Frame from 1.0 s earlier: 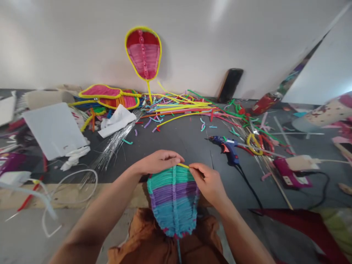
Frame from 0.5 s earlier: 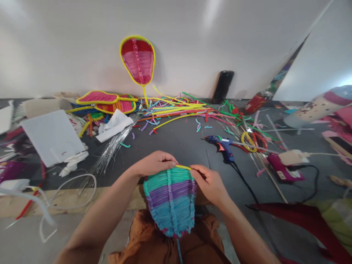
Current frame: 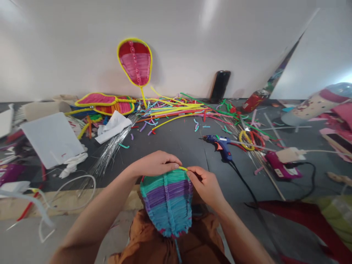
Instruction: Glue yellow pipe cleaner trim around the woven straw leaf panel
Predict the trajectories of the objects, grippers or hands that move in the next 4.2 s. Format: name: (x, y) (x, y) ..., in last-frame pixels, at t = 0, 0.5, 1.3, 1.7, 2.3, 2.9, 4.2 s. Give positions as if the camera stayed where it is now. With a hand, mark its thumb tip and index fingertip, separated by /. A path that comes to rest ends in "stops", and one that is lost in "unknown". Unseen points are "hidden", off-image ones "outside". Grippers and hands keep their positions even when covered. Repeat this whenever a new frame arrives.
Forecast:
teal, purple and blue woven leaf panel: (168, 200) (166, 190) (170, 185) (170, 185) (176, 186) (176, 184) (178, 187)
yellow pipe cleaner: (187, 170) (185, 167) (184, 158) (184, 159) (174, 153) (174, 153) (187, 155)
left hand: (178, 167)/(183, 169) (173, 157)/(176, 160) (167, 143)/(169, 153) (161, 159)/(163, 153) (169, 157)/(170, 154) (170, 156)/(170, 156) (176, 163)/(176, 155)
right hand: (189, 171)/(183, 171) (188, 170)/(183, 167) (185, 161)/(182, 157) (187, 162)/(183, 158) (176, 153)/(172, 155) (177, 153)/(173, 155) (190, 157)/(188, 157)

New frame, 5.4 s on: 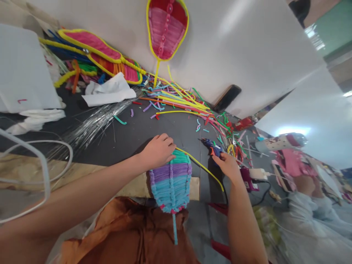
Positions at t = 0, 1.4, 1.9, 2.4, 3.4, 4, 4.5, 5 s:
yellow pipe cleaner: (202, 166) (179, 150) (179, 150) (179, 150) (193, 159) stops
blue hot glue gun: (214, 148) (194, 161) (194, 161) (196, 162) (204, 154) (204, 158) (202, 157) (201, 155)
left hand: (173, 157)/(172, 150) (174, 157)/(173, 149) (173, 158)/(173, 148) (173, 157)/(173, 149) (175, 156)/(174, 148) (174, 156)/(175, 147) (173, 156)/(176, 149) (180, 164)/(183, 152)
right hand: (212, 156)/(216, 162) (190, 165)/(192, 173) (189, 167)/(194, 175) (190, 168)/(193, 172) (197, 158)/(198, 156) stops

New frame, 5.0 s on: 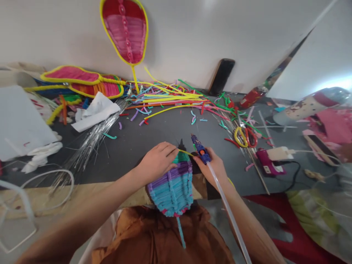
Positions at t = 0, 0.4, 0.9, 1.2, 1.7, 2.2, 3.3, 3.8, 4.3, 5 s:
yellow pipe cleaner: (193, 155) (211, 164) (210, 163) (208, 165) (186, 153) (187, 155) (184, 156) (185, 155) (183, 153) (187, 156)
blue hot glue gun: (201, 150) (217, 137) (219, 125) (217, 129) stops
left hand: (177, 165)/(179, 151) (175, 162)/(179, 150) (174, 162)/(177, 150) (174, 163)/(177, 147) (170, 159)/(172, 148) (170, 159)/(174, 150) (170, 163)/(174, 151) (169, 160)/(172, 151) (167, 161)/(172, 152) (168, 159)/(175, 152)
right hand: (196, 156)/(199, 152) (213, 143)/(218, 139) (214, 128)/(227, 117) (208, 135)/(207, 130) (188, 154)/(181, 151) (189, 157)/(185, 154) (187, 162)/(183, 156) (187, 161)/(183, 158) (188, 157)/(183, 154) (191, 162)/(185, 156)

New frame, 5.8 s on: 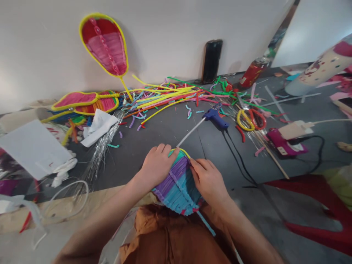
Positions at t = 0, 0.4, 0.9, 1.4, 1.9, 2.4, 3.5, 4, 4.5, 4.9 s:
teal, purple and blue woven leaf panel: (177, 181) (174, 181) (174, 182) (166, 182) (166, 184) (167, 182) (169, 180) (169, 182) stops
yellow pipe cleaner: (190, 158) (189, 157) (188, 157) (176, 155) (175, 155) (175, 154) (195, 152) (189, 151) (186, 150) (174, 151)
blue hot glue gun: (216, 119) (216, 119) (216, 119) (216, 119) (216, 119) (216, 119) (216, 119) (213, 117) (220, 131) (191, 156)
left hand: (170, 159)/(178, 149) (160, 150)/(167, 142) (159, 182)/(149, 161) (138, 181)/(143, 167) (155, 172)/(153, 160) (160, 157)/(166, 150) (162, 154)/(170, 149) (162, 156)/(170, 150) (163, 155)/(168, 152) (162, 156)/(167, 153)
right hand: (193, 166)/(189, 159) (192, 167)/(188, 160) (193, 166)/(188, 161) (181, 161)/(176, 157) (180, 161)/(175, 158) (180, 162)/(175, 156) (209, 137)/(207, 132) (216, 122)/(216, 108) (218, 136)/(214, 142) (190, 162)/(188, 156)

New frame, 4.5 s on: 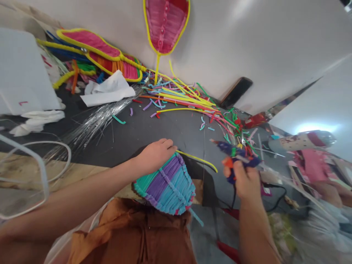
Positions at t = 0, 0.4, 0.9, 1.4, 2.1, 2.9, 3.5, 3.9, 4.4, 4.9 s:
yellow pipe cleaner: (194, 158) (181, 153) (180, 152) (180, 152) (180, 153) (193, 158) (180, 155) (179, 156) (177, 152) (185, 162)
blue hot glue gun: (238, 155) (201, 166) (198, 164) (198, 164) (199, 165) (228, 153) stops
left hand: (169, 152)/(173, 151) (168, 153)/(172, 152) (168, 152)/(172, 151) (168, 152)/(172, 151) (168, 153)/(172, 151) (168, 152)/(173, 150) (169, 154)/(171, 153) (168, 154)/(171, 154) (169, 159)/(177, 154) (170, 159)/(177, 155)
right hand: (234, 159)/(225, 161) (198, 170)/(194, 164) (192, 168)/(194, 161) (194, 169)/(195, 161) (194, 169)/(196, 160) (232, 159)/(225, 146) (186, 162)/(181, 156) (184, 165)/(179, 158) (184, 166)/(179, 158) (191, 175)/(186, 167)

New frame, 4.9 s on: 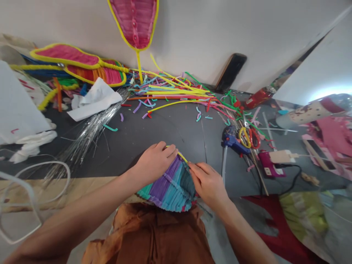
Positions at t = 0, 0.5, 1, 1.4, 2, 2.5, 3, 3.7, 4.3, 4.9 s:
yellow pipe cleaner: (184, 158) (184, 160) (184, 159) (174, 149) (189, 168) (189, 169) (189, 169) (184, 163) (186, 166) (187, 166)
left hand: (169, 158)/(175, 152) (169, 159)/(176, 152) (178, 178)/(184, 159) (189, 192)/(185, 161) (187, 192)/(186, 161) (185, 190)/(187, 163) (185, 190)/(189, 164) (158, 141)/(175, 134) (180, 173)/(183, 158) (183, 179)/(181, 161)
right hand: (192, 170)/(186, 164) (191, 173)/(184, 167) (190, 173)/(185, 167) (191, 175)/(185, 167) (197, 180)/(192, 172) (197, 181)/(190, 175) stops

